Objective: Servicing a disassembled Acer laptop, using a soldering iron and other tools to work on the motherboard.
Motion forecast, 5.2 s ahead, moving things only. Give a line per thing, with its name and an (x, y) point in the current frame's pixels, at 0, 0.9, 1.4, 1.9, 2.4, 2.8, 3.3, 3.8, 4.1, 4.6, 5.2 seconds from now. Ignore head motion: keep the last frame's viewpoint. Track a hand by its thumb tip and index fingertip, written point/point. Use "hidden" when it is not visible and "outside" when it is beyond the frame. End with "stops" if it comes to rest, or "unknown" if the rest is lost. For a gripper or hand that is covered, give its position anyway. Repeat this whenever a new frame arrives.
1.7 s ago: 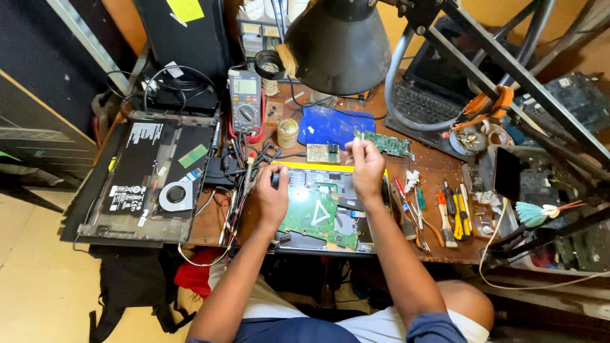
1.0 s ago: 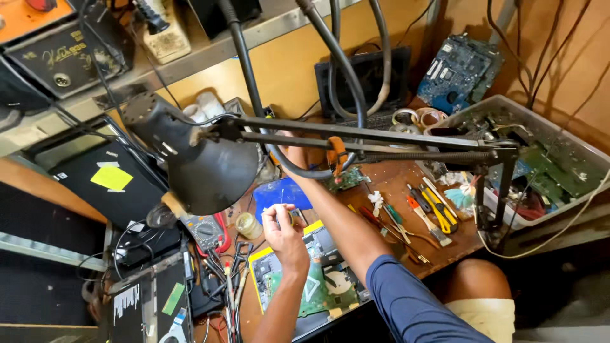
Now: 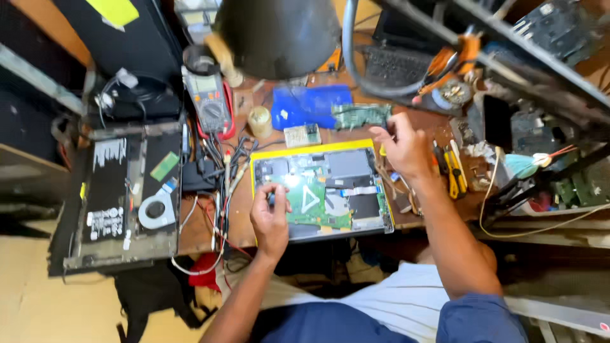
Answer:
yellow and blue soldering iron: (385, 151) (371, 205) (369, 181) (365, 205) (362, 205) (357, 207) (355, 207) (354, 207) (354, 207) (351, 208) (347, 210)
small black and blue magnifying loupe: (272, 199) (283, 198) (281, 198) (286, 190) (291, 184) stops
left hand: (274, 187)/(280, 190) (290, 190)/(290, 191) (287, 189)/(287, 190) (302, 188)/(302, 187) (305, 188)/(307, 189) stops
right hand: (372, 130)/(385, 126) (400, 202)/(390, 203) (386, 187)/(389, 184) (373, 207)/(380, 206) (364, 210)/(371, 205) (358, 211)/(365, 207) (356, 211)/(363, 207) (355, 211)/(362, 207) (354, 210)/(361, 206) (353, 212)/(361, 207) (345, 214)/(353, 213)

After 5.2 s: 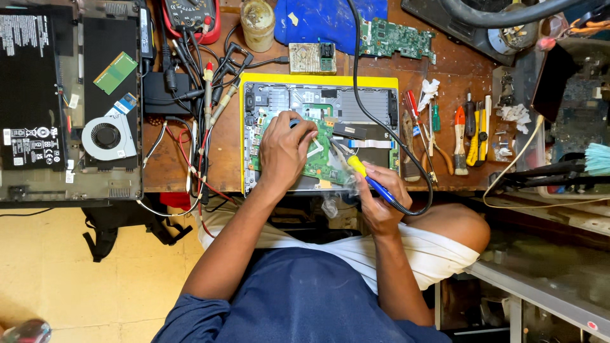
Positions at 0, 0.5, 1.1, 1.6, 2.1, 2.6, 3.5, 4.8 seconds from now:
yellow and blue soldering iron: (359, 168) (358, 168) (358, 168) (357, 169) (359, 170) (374, 155) (419, 81) (359, 168)
right hand: (355, 172)/(366, 172) (354, 172)/(363, 173) (354, 173)/(364, 173) (353, 174)/(362, 173) (353, 175)/(363, 174) (371, 161)/(381, 158) (430, 76)/(433, 78) (360, 173)/(369, 171)

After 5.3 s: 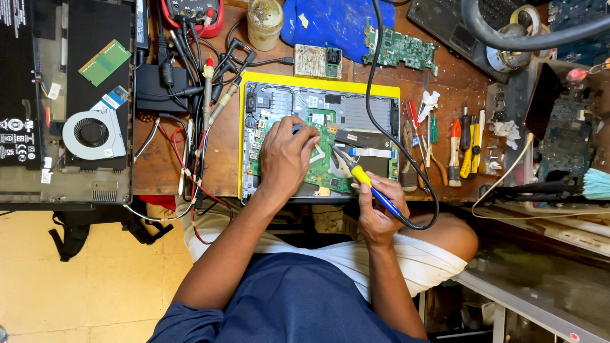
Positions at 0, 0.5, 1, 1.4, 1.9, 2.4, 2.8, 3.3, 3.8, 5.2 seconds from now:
yellow and blue soldering iron: (363, 178) (362, 177) (366, 179) (363, 176) (362, 176) (367, 179) (367, 178) (367, 179) (362, 176) (402, 182)
left hand: (317, 137)/(316, 138) (317, 136)/(316, 138) (316, 136)/(316, 138) (316, 136)/(316, 137) (316, 136)/(316, 138) (316, 136)/(316, 138) (317, 136)/(316, 138) (317, 137)/(316, 139) (318, 138)/(316, 140) (301, 130)/(300, 135)
right hand: (364, 183)/(373, 182) (363, 182)/(372, 181) (368, 185)/(377, 183) (365, 182)/(374, 181) (363, 182)/(372, 181) (370, 186)/(379, 184) (369, 185)/(379, 184) (369, 186)/(379, 184) (363, 181)/(372, 180) (404, 192)/(415, 191)

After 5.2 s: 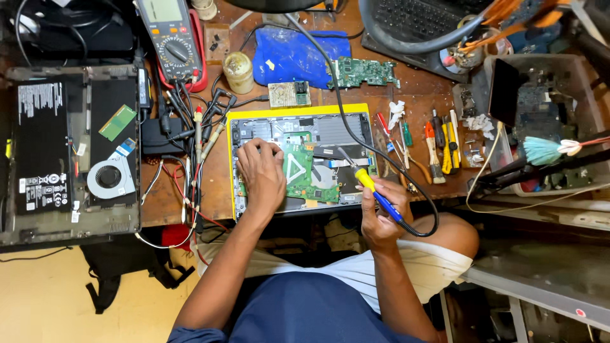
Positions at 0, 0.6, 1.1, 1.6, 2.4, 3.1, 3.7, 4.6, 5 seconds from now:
yellow and blue soldering iron: (367, 181) (390, 148) (409, 120) (428, 116) (397, 145) (400, 149) (397, 158) (393, 164) (395, 171)
narrow green circuit board: (362, 73) (362, 73) (361, 69) (352, 64) (333, 172) (335, 179) (334, 182) (329, 182) (324, 183)
left hand: (276, 152)/(278, 156) (334, 100)/(331, 103) (332, 74)/(322, 75) (320, 78)/(318, 80) (296, 185)/(296, 184) (290, 192)/(288, 189) (307, 212)/(301, 174) (300, 212)/(290, 174) (277, 173)/(268, 153)
right hand: (370, 189)/(380, 187) (389, 158)/(392, 159) (407, 123)/(409, 123) (427, 128)/(430, 127) (403, 153)/(406, 153) (408, 157)/(411, 157) (406, 163)/(408, 160) (407, 169)/(408, 168) (409, 176)/(411, 174)

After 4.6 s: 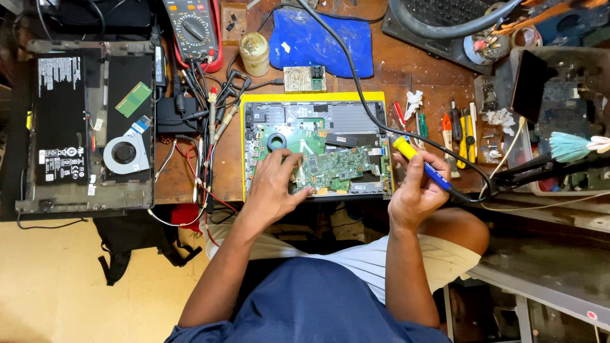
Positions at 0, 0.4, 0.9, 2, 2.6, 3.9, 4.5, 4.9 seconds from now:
yellow and blue soldering iron: (408, 151) (409, 158) (410, 161) (411, 165) (407, 167) (401, 167) (422, 158) (412, 159)
narrow green circuit board: (341, 166) (336, 167) (336, 167) (336, 167) (336, 167) (339, 168) (324, 163) (322, 166)
small black and blue magnifying loupe: (276, 142) (279, 143) (279, 141) (288, 156) (288, 158) hidden (277, 148) (274, 151)
left hand: (310, 195)/(302, 157) (288, 155)/(281, 134) (286, 144)/(280, 129) (298, 147)/(300, 153) (301, 151)/(298, 154) (310, 196)/(299, 186) (296, 146)/(279, 152) (291, 150)/(281, 153)
right hand: (422, 156)/(423, 155) (424, 163)/(426, 162) (425, 167)/(427, 165) (421, 172)/(426, 170) (413, 169)/(422, 167) (408, 169)/(414, 165) (432, 162)/(440, 159) (423, 162)/(429, 158)

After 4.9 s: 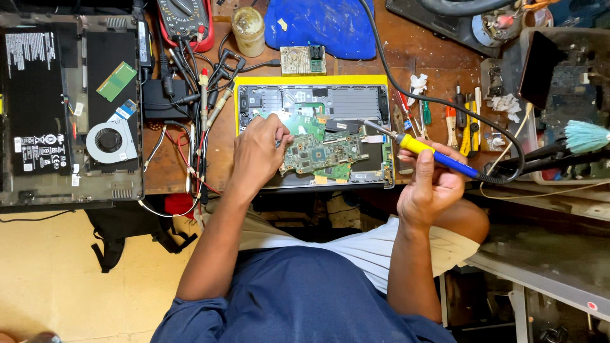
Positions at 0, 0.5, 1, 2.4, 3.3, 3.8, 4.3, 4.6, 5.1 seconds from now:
yellow and blue soldering iron: (417, 147) (419, 148) (418, 150) (413, 148) (406, 148) (407, 149) (406, 151) (404, 151) (413, 151)
small black and blue magnifying loupe: (271, 138) (267, 142) hidden (269, 145) (263, 151) (265, 152) hidden hidden hidden
left hand: (289, 137)/(278, 140) (283, 132)/(268, 139) (276, 139)/(273, 139) (282, 143)/(274, 133) (273, 149)/(270, 140) (280, 157)/(267, 147) (289, 176)/(276, 152) (294, 177)/(281, 153) (306, 175)/(298, 152)
right hand: (429, 150)/(435, 146) (429, 151)/(436, 147) (428, 153)/(434, 148) (425, 149)/(430, 145) (418, 150)/(424, 147) (419, 150)/(425, 147) (418, 152)/(424, 148) (416, 152)/(422, 149) (425, 152)/(429, 149)

